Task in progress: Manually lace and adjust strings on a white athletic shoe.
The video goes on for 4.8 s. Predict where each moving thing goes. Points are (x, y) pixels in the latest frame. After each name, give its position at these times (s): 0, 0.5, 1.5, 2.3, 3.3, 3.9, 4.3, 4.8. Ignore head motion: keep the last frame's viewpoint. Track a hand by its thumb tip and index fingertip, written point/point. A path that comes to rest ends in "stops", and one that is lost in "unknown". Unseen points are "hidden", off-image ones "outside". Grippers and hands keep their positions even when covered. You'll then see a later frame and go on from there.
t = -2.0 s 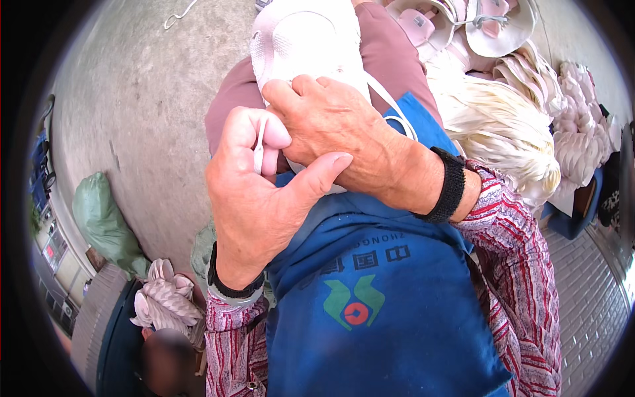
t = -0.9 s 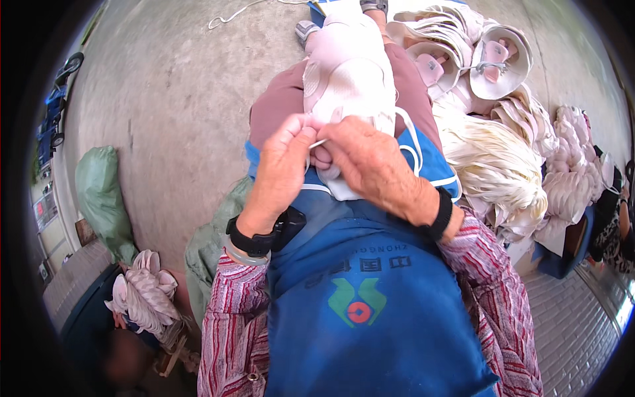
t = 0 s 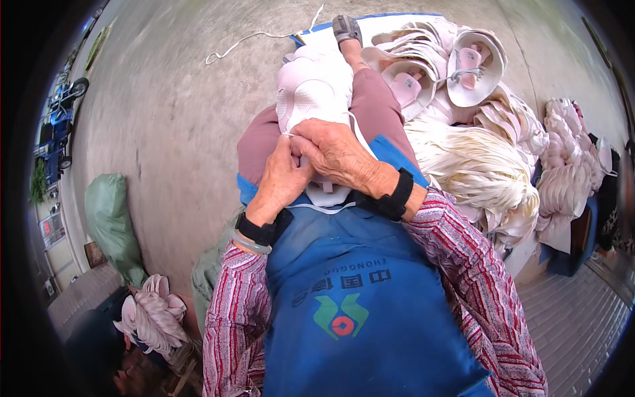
white shoelace: (290, 136) (324, 168) (316, 167) (331, 179) (210, 179) (271, 158) (281, 161) (304, 209)
left hand: (317, 158)/(299, 152) (303, 163)/(292, 159) (312, 178)/(310, 154) (337, 190)/(344, 187) (89, 317)/(89, 317) (262, 190)/(277, 181) (339, 180)/(338, 178) (261, 184)/(276, 175)
right hand: (298, 144)/(297, 141) (329, 203)/(332, 202) (315, 173)/(313, 171) (329, 167)/(324, 169) (357, 156)/(360, 134) (332, 172)/(330, 144) (328, 173)/(326, 152) (388, 129)/(356, 129)

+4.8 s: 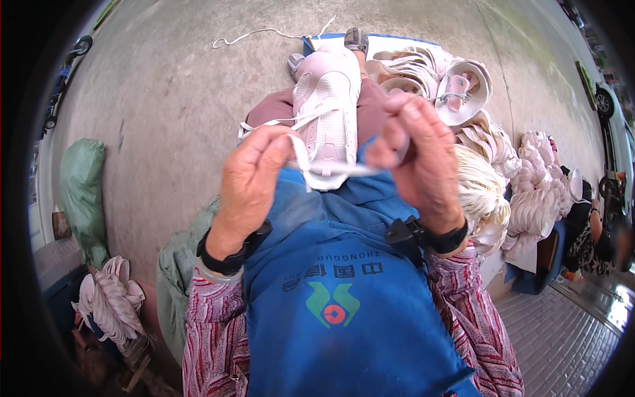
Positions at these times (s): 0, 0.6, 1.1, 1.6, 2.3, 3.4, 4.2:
white shoelace: (322, 167) (295, 121) (328, 110) (325, 111) (308, 114) (322, 109) (322, 107)
left hand: (281, 141)/(293, 139) (115, 179)/(116, 162) (303, 119)/(297, 116) (291, 108)/(286, 107) (294, 136)/(300, 138) (304, 123)/(298, 130) (304, 112)/(302, 112)
right hand: (413, 106)/(386, 102) (545, 146)/(546, 137) (356, 118)/(352, 110) (363, 108)/(358, 101) (365, 129)/(359, 124) (359, 115)/(359, 112) (349, 118)/(352, 119)

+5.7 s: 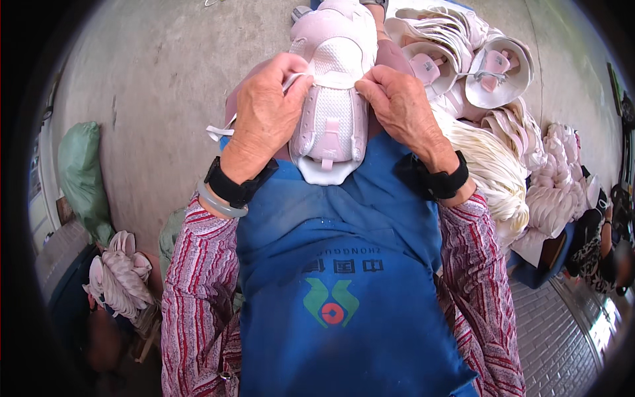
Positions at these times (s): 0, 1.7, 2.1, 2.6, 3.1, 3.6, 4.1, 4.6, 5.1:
white shoelace: (329, 85) (337, 87) (333, 84) (322, 79) (320, 87) (303, 80) (310, 78) (315, 83) (319, 79)
left hand: (307, 81)/(302, 76) (299, 93)/(302, 81) (304, 94)/(304, 80) (311, 81)/(311, 69) (312, 88)/(308, 73) (328, 147)/(342, 136) (340, 107)/(344, 104) (345, 106)/(348, 102) (347, 110)/(344, 107)
right hand: (361, 83)/(370, 91) (390, 78)/(390, 79) (335, 116)/(344, 110) (326, 94)/(341, 86) (330, 108)/(342, 108) (371, 121)/(374, 124) (375, 96)/(373, 95) (370, 91)/(375, 92) (361, 93)/(366, 84)

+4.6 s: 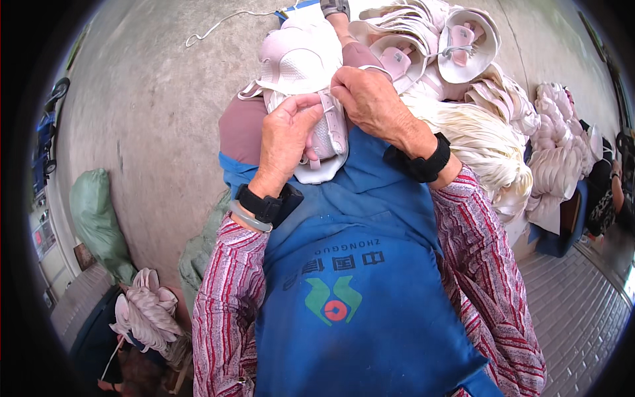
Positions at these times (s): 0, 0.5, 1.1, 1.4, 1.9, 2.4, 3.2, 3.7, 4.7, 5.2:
white shoelace: (288, 93) (291, 89) (319, 85) (318, 88) (325, 89) (304, 92) (345, 186) (332, 174) (338, 162) (296, 160)
left hand: (318, 108)/(322, 104) (321, 111)/(319, 109) (318, 105)/(309, 103) (317, 105)/(310, 105) (323, 105)/(318, 103) (301, 204)/(291, 217) (330, 116)/(345, 129) (353, 220)/(348, 231) (279, 119)/(271, 90) (286, 123)/(276, 88)
right hand: (337, 89)/(343, 89) (331, 93)/(334, 84) (335, 113)/(341, 99) (345, 113)/(338, 96) (340, 116)/(335, 97) (306, 172)/(303, 162) (481, 197)/(450, 211) (314, 148)/(307, 161) (315, 121)/(314, 136) (309, 189)/(312, 187)

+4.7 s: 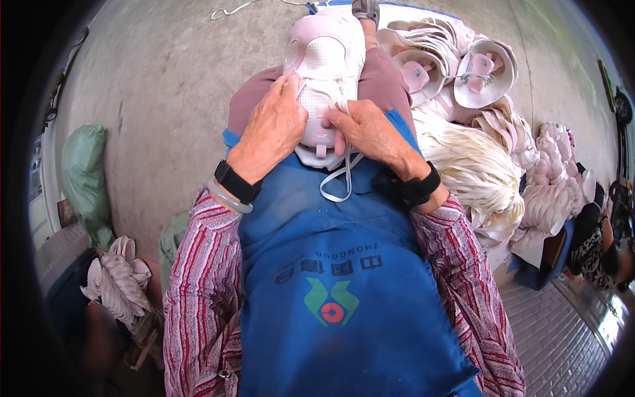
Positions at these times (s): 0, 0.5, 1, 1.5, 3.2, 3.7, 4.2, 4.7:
white shoelace: (347, 159) (307, 148) (370, 136) (297, 173) (362, 166) (364, 170) (378, 187) (488, 209)
left hand: (297, 105)/(295, 76) (303, 110)/(301, 75) (306, 115)/(304, 82) (314, 116)/(327, 129) (237, 116)/(249, 117) (245, 121)/(258, 124) (278, 131)/(299, 129) (343, 128)/(369, 140)
right hand: (333, 114)/(328, 129) (315, 179)/(317, 179) (367, 157)/(367, 179) (304, 227)/(311, 222) (519, 164)/(495, 140) (513, 152)/(500, 139) (583, 204)/(581, 187) unknown

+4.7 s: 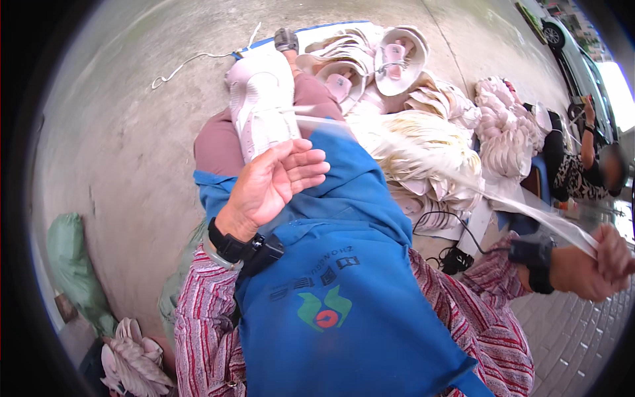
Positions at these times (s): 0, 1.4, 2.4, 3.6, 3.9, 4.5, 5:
white shoelace: (437, 167) (241, 111) (248, 145) (255, 146) stops
left hand: (280, 142)/(304, 146) (116, 218)/(128, 212) (191, 157)/(197, 154) (236, 129)/(237, 134) stops
right hand: (626, 267)/(608, 278) (479, 98)/(467, 87) (290, 109)/(297, 109) (289, 108)/(291, 105) (291, 108)/(294, 106) (293, 108)/(293, 105) (285, 101)/(288, 98)

